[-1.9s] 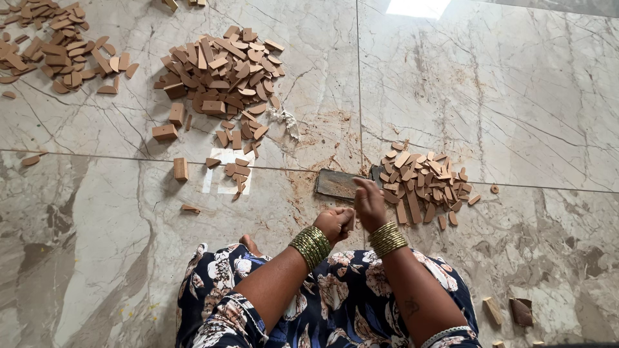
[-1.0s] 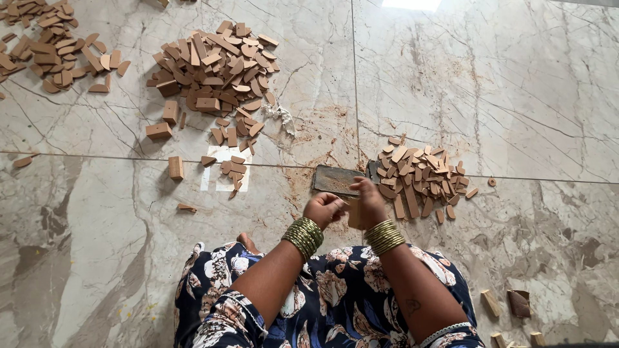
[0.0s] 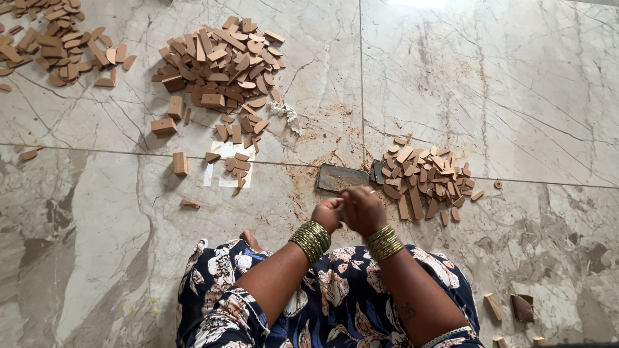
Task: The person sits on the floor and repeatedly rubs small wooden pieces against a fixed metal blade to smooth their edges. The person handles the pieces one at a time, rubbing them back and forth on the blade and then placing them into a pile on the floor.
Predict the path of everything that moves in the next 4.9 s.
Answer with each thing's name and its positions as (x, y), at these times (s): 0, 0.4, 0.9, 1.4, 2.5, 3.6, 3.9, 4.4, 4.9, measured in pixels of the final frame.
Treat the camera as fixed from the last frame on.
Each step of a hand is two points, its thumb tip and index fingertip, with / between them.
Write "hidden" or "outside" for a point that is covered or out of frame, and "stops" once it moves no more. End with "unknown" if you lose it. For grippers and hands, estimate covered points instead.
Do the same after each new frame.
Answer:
small sandpaper sheet, dark with tan back: (361, 208) (366, 216) (368, 228) (423, 192) (373, 206) (341, 207) (329, 208) (294, 219) (262, 230)
flat rectangular wooden piece: hidden hidden hidden hidden hidden (334, 217) (334, 214) (335, 210) (312, 181)
left hand: (346, 201)/(351, 202) (350, 206)/(354, 205) (347, 204)/(348, 200) (300, 167)/(302, 160) (248, 160)/(240, 159) (334, 209)/(337, 215) (328, 205)/(330, 215) (330, 202)/(338, 215) (310, 180)/(310, 184)
right hand: (345, 193)/(343, 194) (365, 184)/(362, 182) (352, 202)/(351, 201) (441, 175)/(436, 168) (372, 182)/(364, 182) (341, 187)/(339, 182) (336, 192)/(334, 190) (357, 190)/(336, 199) (298, 261)/(299, 244)

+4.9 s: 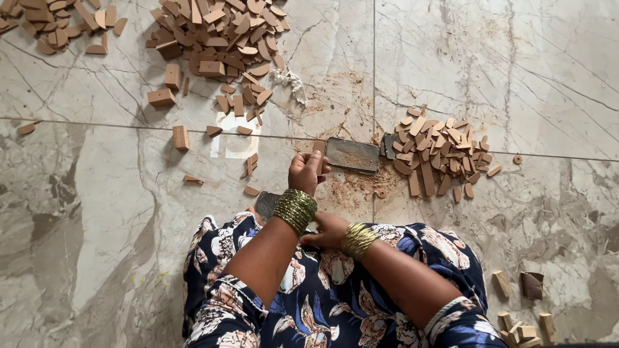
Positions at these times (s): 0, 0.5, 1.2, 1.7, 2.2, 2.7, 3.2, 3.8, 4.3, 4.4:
small sandpaper sheet, dark with tan back: (268, 204) (307, 195) (367, 182) (348, 188) (366, 174) (324, 192) (316, 194) hidden hidden hidden
flat rectangular wooden piece: (318, 155) (268, 132) (345, 180) (338, 187) (332, 193) (319, 181) (317, 176) (324, 183) (330, 188) hidden
left hand: (316, 153)/(316, 158) (276, 141)/(271, 139) (346, 185)/(353, 175) (343, 191)/(350, 187) (328, 171)/(344, 177) (307, 157)/(332, 152) (299, 154)/(317, 147) (306, 153)/(329, 150) (313, 154)/(332, 157) (308, 155)/(328, 158)
right hand: (304, 235)/(305, 218) (283, 218)/(284, 203) (366, 195)/(362, 189) (350, 196)/(352, 186) (361, 181)/(362, 174) (325, 207)/(318, 194) (325, 217)/(320, 190) (332, 202)/(332, 176) (330, 197)/(330, 174) (330, 206)/(327, 179)

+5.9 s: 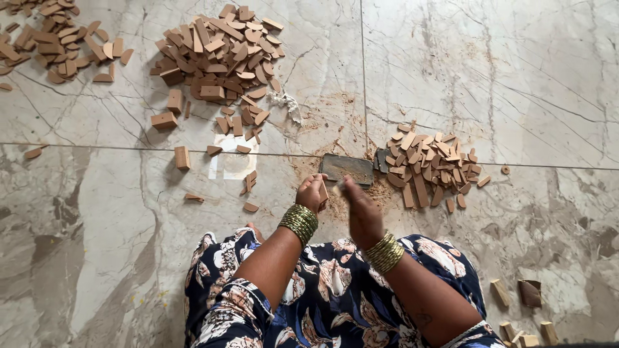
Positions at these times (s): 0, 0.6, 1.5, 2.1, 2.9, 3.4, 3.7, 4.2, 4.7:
small sandpaper sheet, dark with tan back: hidden (335, 189) (337, 180) (345, 185) hidden hidden (341, 203) (384, 176) (399, 166)
flat rectangular wooden piece: (324, 190) (328, 195) (335, 201) (336, 200) hidden hidden (331, 195) (372, 152) (414, 109)
left hand: (319, 173)/(326, 175) (333, 178)/(348, 177) (328, 182)/(336, 177) (327, 186)/(334, 179) (330, 184)/(336, 177) (338, 194)/(346, 185) (323, 182)/(329, 173) (324, 168)/(315, 154) (251, 143)/(245, 139)
right hand: (345, 198)/(338, 181) (342, 196)/(335, 177) (341, 192)/(335, 175) (354, 195)/(348, 177) (349, 206)/(341, 184) (337, 218)/(344, 196) (336, 209)/(342, 207) (383, 171)/(380, 172) (391, 166)/(393, 156)

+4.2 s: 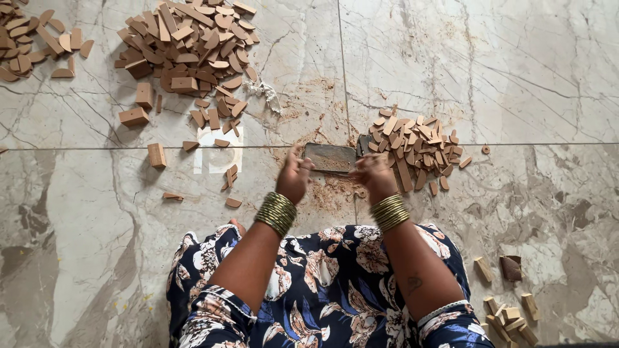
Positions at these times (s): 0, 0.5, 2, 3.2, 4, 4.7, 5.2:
small sandpaper sheet, dark with tan back: (368, 162) (383, 151) (343, 164) hidden (383, 153) (358, 160) hidden
flat rectangular wooden piece: (355, 139) (395, 91) stops
small rounded wooden piece: (231, 171) hidden (318, 173) (327, 175) hidden hidden hidden
left hand: (307, 157)/(298, 143) (230, 136)/(224, 132) (317, 172)/(318, 174) (324, 181)/(327, 178) (305, 164)/(303, 163) (254, 166)/(249, 167) (316, 184)/(321, 179)
right hand: (368, 158)/(364, 159) (375, 151)/(376, 142) (343, 171)/(339, 152) (332, 187)/(328, 169) (376, 147)/(376, 144) (348, 162)/(349, 153) (320, 186)/(308, 173)

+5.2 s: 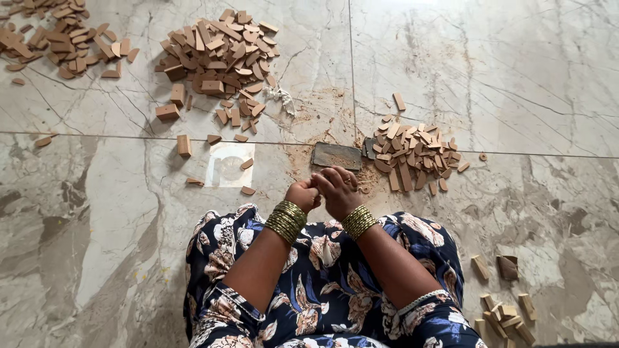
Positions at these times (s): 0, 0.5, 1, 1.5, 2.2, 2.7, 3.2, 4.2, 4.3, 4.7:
small sandpaper sheet, dark with tan back: hidden hidden hidden (345, 181) (339, 179) (335, 178) hidden hidden (330, 184) (326, 187)
left hand: (323, 184)/(328, 181) (332, 178)/(333, 181) (337, 169)/(341, 173) (325, 173)/(332, 176) (316, 178)/(322, 180) (314, 178)/(322, 182) (316, 178)/(321, 183) (319, 186)/(321, 190) (321, 185)/(322, 190) (322, 192)/(328, 186)
right hand: (328, 185)/(317, 171) (327, 187)/(318, 172) (334, 188)/(326, 172) (342, 178)/(339, 157) (347, 180)/(336, 164) (343, 185)/(331, 161) (341, 187)/(330, 164) (323, 188)/(316, 172) (336, 189)/(329, 172) (319, 184)/(319, 177)

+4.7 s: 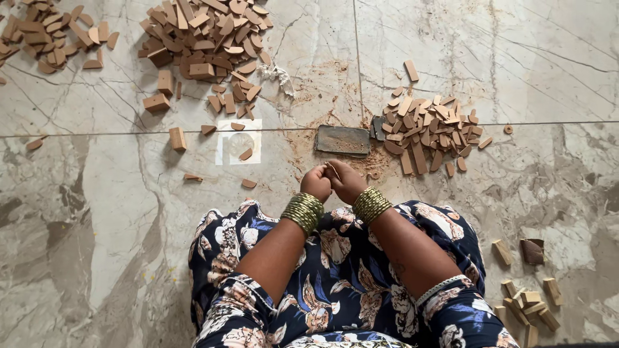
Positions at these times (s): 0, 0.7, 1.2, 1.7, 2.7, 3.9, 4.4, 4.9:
small sandpaper sheet, dark with tan back: (333, 170) (329, 165) (402, 129) (382, 130) (333, 155) (337, 151) (337, 157) (336, 162)
small half-round wooden piece: (249, 184) (249, 184) hidden hidden (329, 151) (332, 159) (333, 156) (333, 154)
left hand: (329, 175)/(335, 169) (319, 160)/(315, 158) (279, 143)/(270, 145) (257, 164)/(248, 163) (333, 147)/(333, 139) (330, 154)/(337, 156) (338, 155)/(344, 158) (339, 155)/(341, 154)
right hand: (325, 168)/(325, 160) (328, 166)/(334, 168) (388, 126)/(382, 127) (371, 127)/(369, 119) (337, 160)/(335, 143) (340, 156)/(341, 146) (344, 181)/(333, 167) (332, 170)/(334, 157)

